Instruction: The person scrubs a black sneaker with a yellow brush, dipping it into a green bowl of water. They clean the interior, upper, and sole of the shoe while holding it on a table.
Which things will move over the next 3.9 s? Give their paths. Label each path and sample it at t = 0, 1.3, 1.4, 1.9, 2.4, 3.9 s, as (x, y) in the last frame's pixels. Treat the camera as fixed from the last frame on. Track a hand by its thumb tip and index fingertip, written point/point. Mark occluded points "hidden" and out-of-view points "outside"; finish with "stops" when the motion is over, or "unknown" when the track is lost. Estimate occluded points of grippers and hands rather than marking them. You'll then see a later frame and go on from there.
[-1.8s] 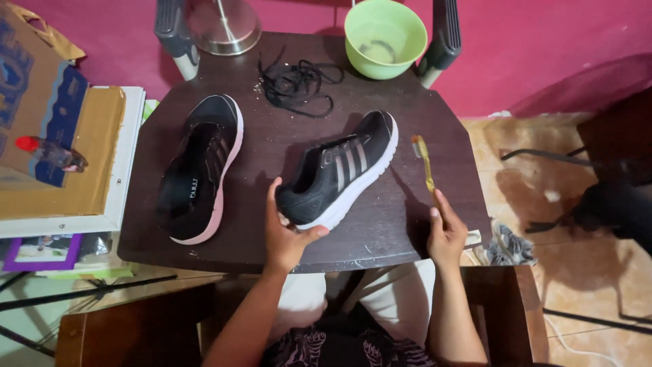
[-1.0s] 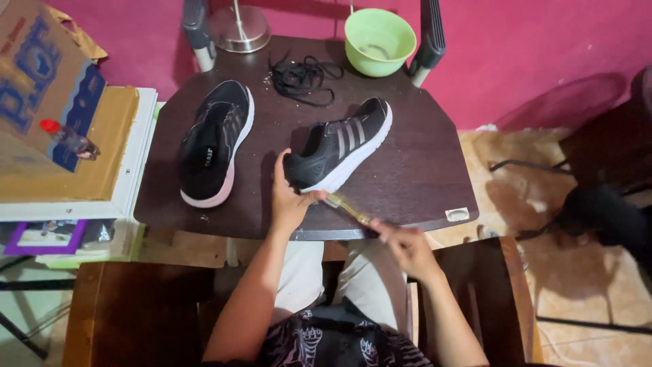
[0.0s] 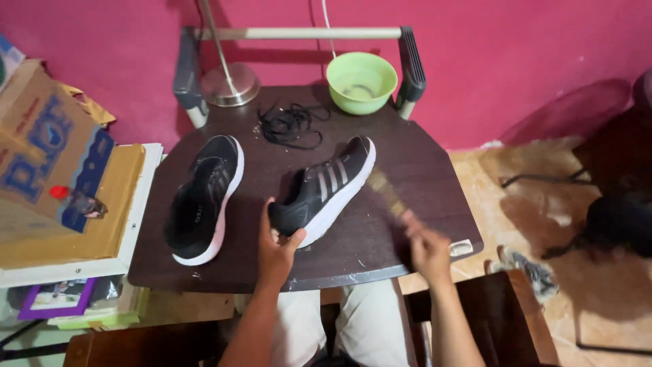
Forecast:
yellow toothbrush: (393, 203) (418, 189) (422, 191) (416, 139) (383, 75) (383, 82)
left hand: (302, 229)/(267, 199) (322, 211)/(330, 169) (323, 207)/(334, 168) (326, 201)/(343, 177) (317, 189)/(342, 175) (318, 190)/(338, 178)
right hand: (412, 232)/(403, 231) (426, 222)/(428, 206) (426, 220)/(430, 203) (429, 164)/(435, 138) (387, 81)/(392, 77) (396, 96)/(395, 87)

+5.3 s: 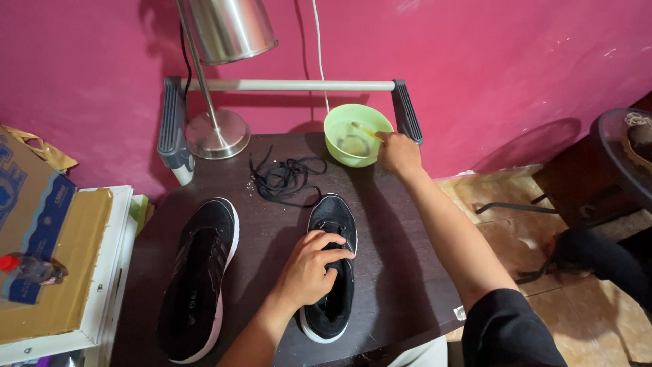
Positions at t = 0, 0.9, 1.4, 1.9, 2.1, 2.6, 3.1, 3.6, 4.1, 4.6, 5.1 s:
black sneaker with white sole: (330, 267) (330, 268) (329, 267) (330, 267) (330, 267) (330, 266) (330, 266) (351, 254) stops
black sneaker with white sole: (200, 278) (200, 278) (200, 278) (200, 278) (200, 278) (200, 278) (200, 278) (200, 278) (200, 278) (205, 267) (247, 259)
yellow toothbrush: (372, 134) (376, 137) (379, 135) (387, 142) (386, 142) (390, 133) (380, 143) (383, 139) (384, 138) (390, 139) (392, 137)
left hand: (327, 267)/(353, 255) (327, 267)/(353, 255) (327, 267)/(352, 256) (328, 269)/(350, 257) (328, 268)/(350, 257) (329, 267)/(350, 254) (331, 266)/(351, 254) (358, 248)/(374, 239) (242, 291)/(240, 276) (223, 304)/(197, 298) (235, 286)/(221, 284)
right hand: (385, 145)/(375, 134) (389, 144)/(381, 139) (393, 144)/(384, 137) (399, 163)/(394, 149) (400, 166)/(393, 149) (401, 164)/(397, 143) (392, 167)/(387, 152) (392, 172)/(390, 152) (398, 175)/(394, 152) stops

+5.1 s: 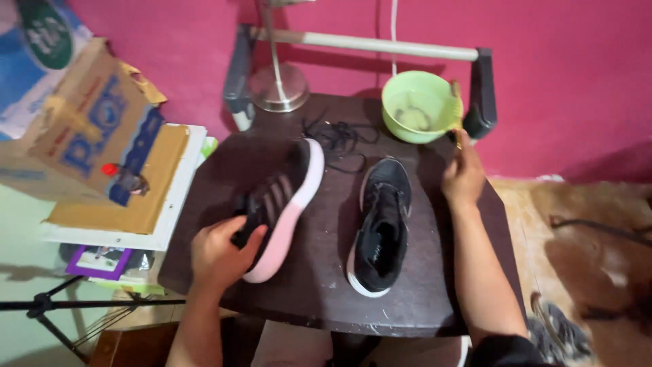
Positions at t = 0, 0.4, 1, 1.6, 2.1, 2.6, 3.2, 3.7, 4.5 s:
black sneaker with white sole: (279, 209) (307, 189) (305, 194) (308, 199) (305, 198) (303, 200) (301, 200) (303, 199) (287, 208)
yellow toothbrush: (457, 114) (454, 120) (451, 117) (438, 121) (305, 235) (288, 234) (276, 241) (322, 218) (300, 221)
left hand: (262, 229)/(251, 225) (272, 192)/(258, 203) (264, 195)/(271, 189) (264, 206)/(276, 192) (249, 191)/(276, 190) (248, 191)/(275, 192) (245, 188)/(274, 193) (246, 187)/(274, 191) (232, 191)/(241, 210)
right hand: (457, 158)/(458, 130) (458, 157)/(458, 131) (456, 157)/(456, 132) (449, 157)/(444, 134) (321, 287)/(315, 259) (311, 277)/(297, 250) (303, 282)/(291, 258) (343, 265)/(332, 236) (321, 265)/(309, 239)

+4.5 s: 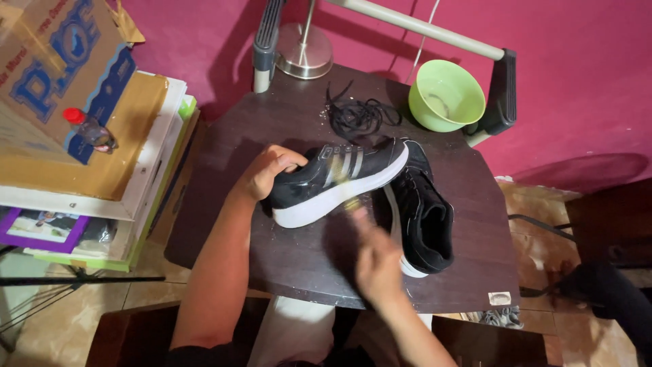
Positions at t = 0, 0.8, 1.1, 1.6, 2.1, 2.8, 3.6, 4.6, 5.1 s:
yellow toothbrush: (348, 195) (372, 187) (359, 189) (380, 189) (341, 208) (328, 200) (312, 230) (314, 228) (324, 217)
left hand: (291, 153)/(286, 177) (309, 194)/(315, 172) (307, 193)/(318, 173) (308, 193)/(321, 176) (287, 171)/(316, 172) (284, 159)/(311, 162) (286, 161)/(317, 168) stops
right hand: (369, 242)/(359, 214) (384, 247)/(381, 207) (375, 242)/(369, 209) (388, 242)/(389, 209) (372, 246)/(357, 226) (370, 244)/(350, 216) (360, 273)/(331, 245) (364, 268)/(334, 240) (364, 258)/(346, 234)

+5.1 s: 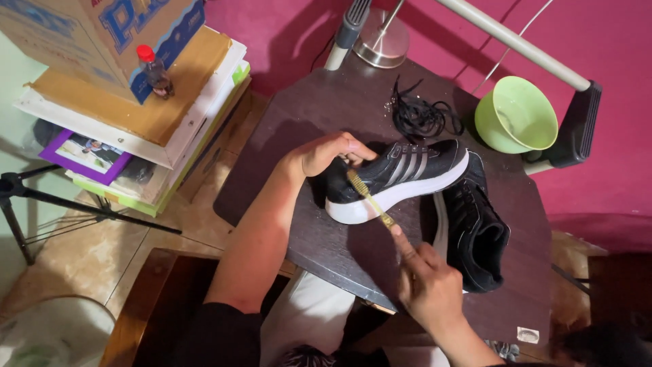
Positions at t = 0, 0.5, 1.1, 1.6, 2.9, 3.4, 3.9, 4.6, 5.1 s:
black sneaker with white sole: (396, 178) (398, 177) (399, 176) (395, 179) (396, 182) (395, 181) (389, 172) (379, 174) (385, 186)
yellow toothbrush: (377, 208) (368, 222) (387, 204) (360, 228) (366, 205) (380, 213) (380, 211) (452, 189) (397, 226)
left hand: (354, 147)/(379, 159) (350, 144)/(380, 160) (352, 145)/(381, 159) (359, 148)/(381, 161) (358, 142)/(378, 159) (345, 136)/(369, 161) (323, 126)/(353, 150) (352, 175)/(338, 170) (351, 188)/(326, 176)
right hand: (408, 260)/(400, 231) (402, 267)/(390, 241) (421, 260)/(411, 226) (402, 275)/(380, 244) (406, 260)/(385, 221) (412, 265)/(400, 232) (404, 257)/(392, 236) (459, 238)/(456, 214) (415, 273)/(413, 246)

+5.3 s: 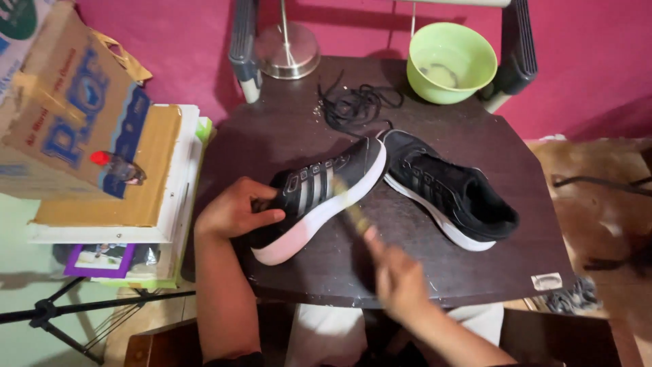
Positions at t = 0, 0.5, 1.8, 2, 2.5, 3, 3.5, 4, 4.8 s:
yellow toothbrush: (356, 213) (362, 201) (331, 206) (314, 221) (347, 201) (357, 193) (342, 195) (345, 192) (316, 231)
left hand: (285, 213)/(251, 209) (279, 204)/(262, 202) (285, 218)/(298, 189) (287, 219)/(301, 194) (287, 221)/(300, 192) (287, 221)/(300, 194) (287, 219)/(303, 192) (285, 220)/(304, 191) (264, 199)/(299, 188)
right hand: (383, 260)/(372, 234) (406, 225)/(387, 214) (358, 252)/(345, 231) (338, 269)/(330, 246) (365, 249)/(360, 224) (375, 240)/(371, 215) (363, 237)/(357, 217) (367, 236)/(359, 215) (359, 253)/(341, 243)

